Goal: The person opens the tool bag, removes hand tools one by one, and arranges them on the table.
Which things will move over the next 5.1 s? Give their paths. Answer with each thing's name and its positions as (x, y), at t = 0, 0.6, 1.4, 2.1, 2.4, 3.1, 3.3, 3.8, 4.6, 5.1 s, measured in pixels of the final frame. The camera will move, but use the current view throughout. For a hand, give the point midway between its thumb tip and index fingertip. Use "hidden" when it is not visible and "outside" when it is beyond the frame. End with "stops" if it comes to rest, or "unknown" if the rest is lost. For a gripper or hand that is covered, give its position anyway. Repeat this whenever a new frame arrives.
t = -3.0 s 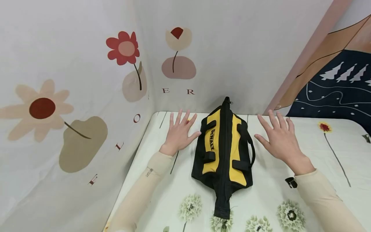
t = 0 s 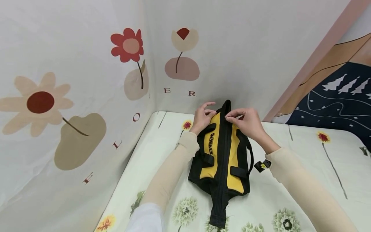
left hand: (211, 108) (210, 107) (209, 107) (210, 109) (210, 107) (218, 123) (218, 129) (202, 131) (194, 132) (198, 136)
right hand: (222, 118) (222, 140) (220, 190) (224, 195) (230, 174) (231, 142) (232, 143) (247, 149) (262, 150) (259, 147)

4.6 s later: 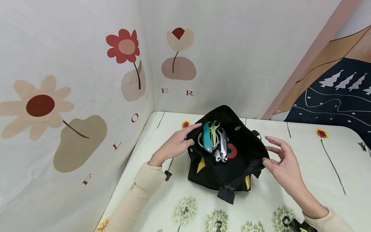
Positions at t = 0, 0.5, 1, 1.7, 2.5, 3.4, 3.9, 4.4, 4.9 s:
right hand: (260, 148) (257, 145) (256, 131) (230, 115) (212, 130) (204, 141) (203, 141) (204, 141) (210, 139)

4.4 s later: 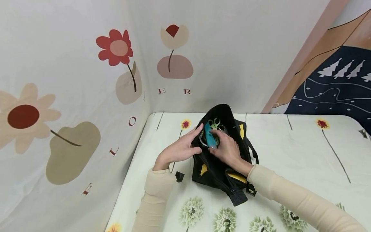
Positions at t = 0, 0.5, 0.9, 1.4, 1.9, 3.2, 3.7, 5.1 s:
teal utility knife: (210, 136) (214, 136) (216, 136) (221, 132) (227, 132) (277, 130) (274, 139) (264, 150)
right hand: (205, 140) (211, 138) (214, 137) (219, 132) (227, 126) (280, 108) (272, 118) (257, 132)

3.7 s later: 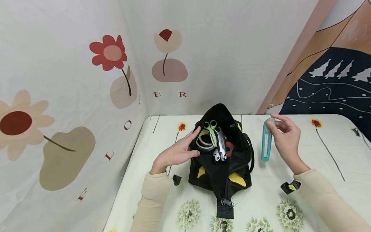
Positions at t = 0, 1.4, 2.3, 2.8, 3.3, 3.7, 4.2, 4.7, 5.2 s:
teal utility knife: (267, 139) (258, 150) (258, 152) stops
right hand: (266, 118) (253, 133) (250, 137) (251, 136) (252, 133) (255, 125) (250, 128) (226, 129) (208, 125)

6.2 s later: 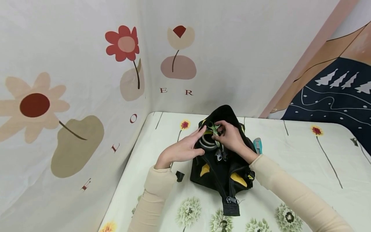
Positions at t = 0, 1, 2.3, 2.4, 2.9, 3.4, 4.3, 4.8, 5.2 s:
light green scissors: (214, 131) (215, 132) (217, 131) (217, 131) (220, 132) (226, 131) (248, 130) (254, 130) (268, 130)
right hand: (209, 131) (209, 132) (211, 132) (212, 132) (215, 133) (223, 133) (247, 131) (253, 131) (267, 131)

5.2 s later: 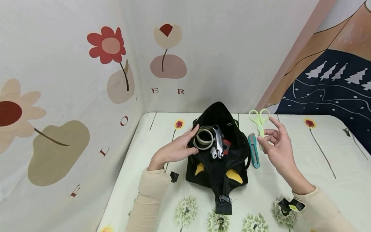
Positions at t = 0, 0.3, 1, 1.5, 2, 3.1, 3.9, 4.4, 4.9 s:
light green scissors: (260, 126) (269, 132) (269, 145) (266, 148) stops
right hand: (259, 127) (269, 131) (269, 145) (266, 148) (263, 149) (265, 140) (242, 126) (220, 124) (209, 128)

